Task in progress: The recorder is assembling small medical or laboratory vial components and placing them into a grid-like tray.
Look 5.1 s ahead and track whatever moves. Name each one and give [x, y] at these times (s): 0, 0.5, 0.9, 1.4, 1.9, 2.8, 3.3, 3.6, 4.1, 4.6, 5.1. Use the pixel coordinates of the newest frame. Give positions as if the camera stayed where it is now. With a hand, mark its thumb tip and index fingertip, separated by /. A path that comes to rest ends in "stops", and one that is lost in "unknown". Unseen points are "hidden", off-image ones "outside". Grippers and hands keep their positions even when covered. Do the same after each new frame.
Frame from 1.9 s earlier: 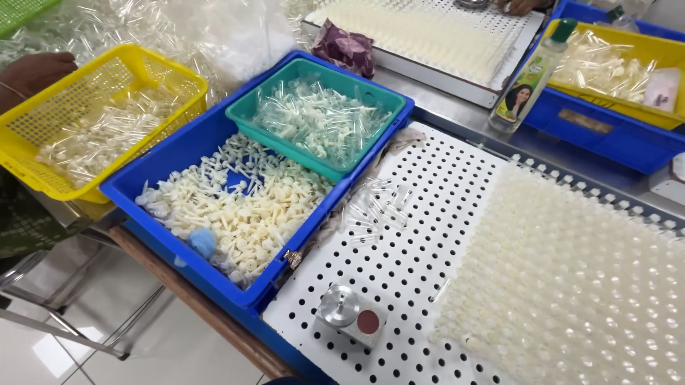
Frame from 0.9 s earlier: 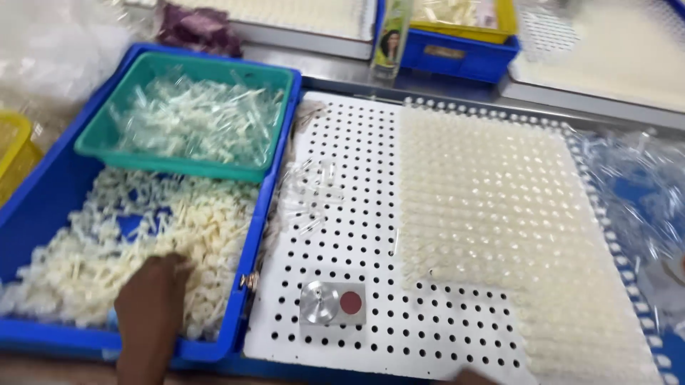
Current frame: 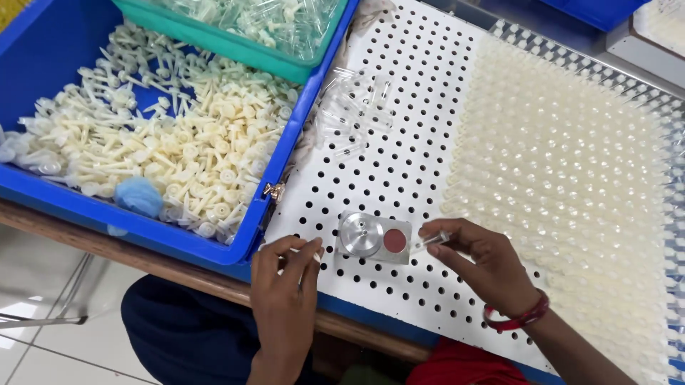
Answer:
clear plastic tube: [430, 242] [408, 240] [417, 264] [452, 305] hidden hidden hidden hidden hidden hidden hidden
white plastic spike cap: [318, 255] [338, 263] [394, 266] [426, 308] hidden hidden hidden hidden hidden hidden hidden
clear plastic tube: hidden hidden hidden hidden hidden [380, 139] [433, 229] [409, 234] [431, 249] [445, 263] hidden
white plastic spike cap: hidden hidden hidden hidden hidden hidden hidden hidden [385, 261] [414, 270] hidden
bunch of clear plastic tubes: [355, 109] [355, 109] [355, 109] [355, 109] [355, 109] [361, 172] [372, 172] stops
left hand: [315, 262]/[317, 243] [335, 277]/[336, 265] [387, 275]/[389, 255] [382, 306]/[393, 285] [249, 181]/[244, 172] [235, 191]/[245, 164] [294, 247]/[303, 225] [305, 286]/[318, 261] [377, 274]/[376, 255] [376, 277]/[390, 257] [245, 185]/[242, 175]
right hand: [433, 252]/[425, 232] [415, 253]/[405, 229] [433, 273]/[428, 256] [461, 308]/[457, 289] [461, 249]/[465, 228] [378, 144]/[372, 132] [435, 242]/[429, 220] [418, 250]/[410, 224] [436, 258]/[430, 240] [464, 270]/[458, 253] [472, 247]/[477, 232]

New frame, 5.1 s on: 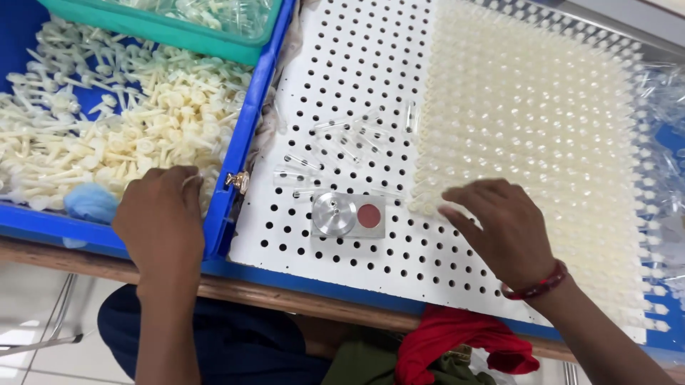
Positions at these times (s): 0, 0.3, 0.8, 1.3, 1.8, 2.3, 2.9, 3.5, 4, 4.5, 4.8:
clear plastic tube: [390, 194] [381, 190] [360, 218] [381, 244] [468, 242] hidden hidden hidden hidden hidden hidden
white plastic spike cap: hidden hidden hidden [358, 250] [451, 241] hidden hidden hidden hidden hidden hidden
clear plastic tube: hidden hidden hidden hidden hidden hidden [402, 191] [398, 221] [402, 244] hidden hidden
white plastic spike cap: hidden hidden hidden hidden hidden hidden hidden [347, 247] [387, 246] hidden hidden
left hand: [198, 181]/[193, 172] [197, 176]/[175, 165] [287, 271]/[296, 249] [354, 260]/[354, 243] [261, 248]/[272, 217] [174, 195]/[169, 177] [283, 272]/[288, 260] [339, 259]/[339, 242] [379, 263]/[386, 246] [180, 195]/[164, 175] [181, 184]/[177, 176]
right hand: [438, 217]/[442, 201] [396, 209]/[395, 196] [380, 228]/[365, 206] [401, 245]/[397, 230] [465, 251]/[463, 236] [425, 203]/[426, 187] [393, 202]/[393, 172] [397, 236]/[392, 216] [411, 245]/[403, 235] [487, 237]/[493, 223] [387, 168]/[387, 156]

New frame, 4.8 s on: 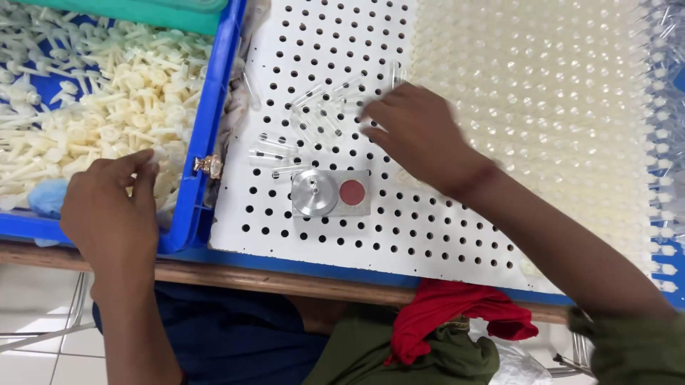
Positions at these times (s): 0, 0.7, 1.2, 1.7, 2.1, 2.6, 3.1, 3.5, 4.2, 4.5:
clear plastic tube: hidden [354, 186] [361, 207] [457, 209] hidden hidden hidden hidden hidden hidden
white plastic spike cap: [154, 157] [252, 191] [332, 218] [432, 213] hidden hidden hidden hidden hidden hidden
clear plastic tube: hidden hidden hidden hidden hidden hidden [360, 175] [363, 185] [360, 215] [431, 245]
white plastic spike cap: hidden hidden hidden hidden hidden hidden hidden [295, 218] [343, 222] [411, 246]
left hand: [151, 168]/[147, 160] [262, 248]/[272, 221] [325, 228]/[325, 210] [393, 243]/[408, 216] [428, 266]/[436, 231] [118, 187]/[101, 169] [131, 166]/[113, 146] [292, 231]/[282, 217] [343, 232]/[346, 223] [337, 253]/[338, 237]
right hand: [372, 135]/[372, 121] [362, 203]/[343, 172] [369, 213]/[363, 194] [464, 216]/[462, 197] [494, 193]/[500, 171] [352, 114]/[352, 100] [363, 184]/[360, 162] [367, 202]/[355, 179] [376, 217]/[370, 206] [444, 246]/[440, 232]

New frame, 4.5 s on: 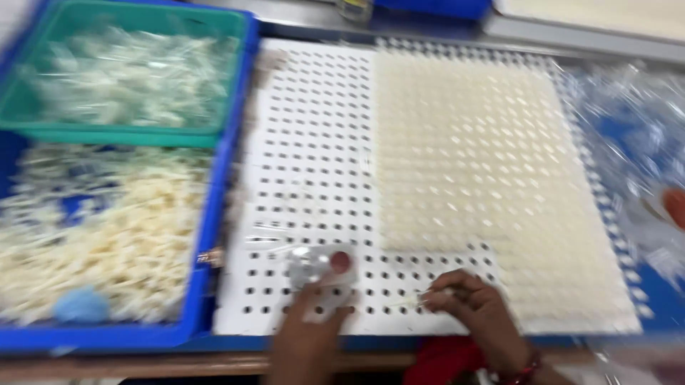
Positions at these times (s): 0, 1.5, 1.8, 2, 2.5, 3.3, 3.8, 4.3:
clear plastic tube: hidden [350, 232] [333, 261] [344, 256] [355, 292] hidden hidden hidden
white plastic spike cap: hidden hidden hidden [298, 306] [337, 303] hidden hidden hidden
white plastic spike cap: hidden hidden hidden hidden hidden [173, 263] [151, 251] [140, 251]
left hand: [340, 321]/[338, 305] [227, 333]/[233, 311] [261, 331]/[263, 311] [292, 321]/[289, 307] [339, 317]/[342, 295] [170, 273]/[165, 256] [160, 264]/[144, 262] [142, 271]/[141, 262]
right hand: [437, 298]/[432, 285] [348, 246]/[339, 229] [345, 272]/[326, 254] [355, 267]/[343, 244] [371, 293]/[363, 280] [520, 261]/[528, 247] [314, 206]/[304, 190] [362, 262]/[353, 241]

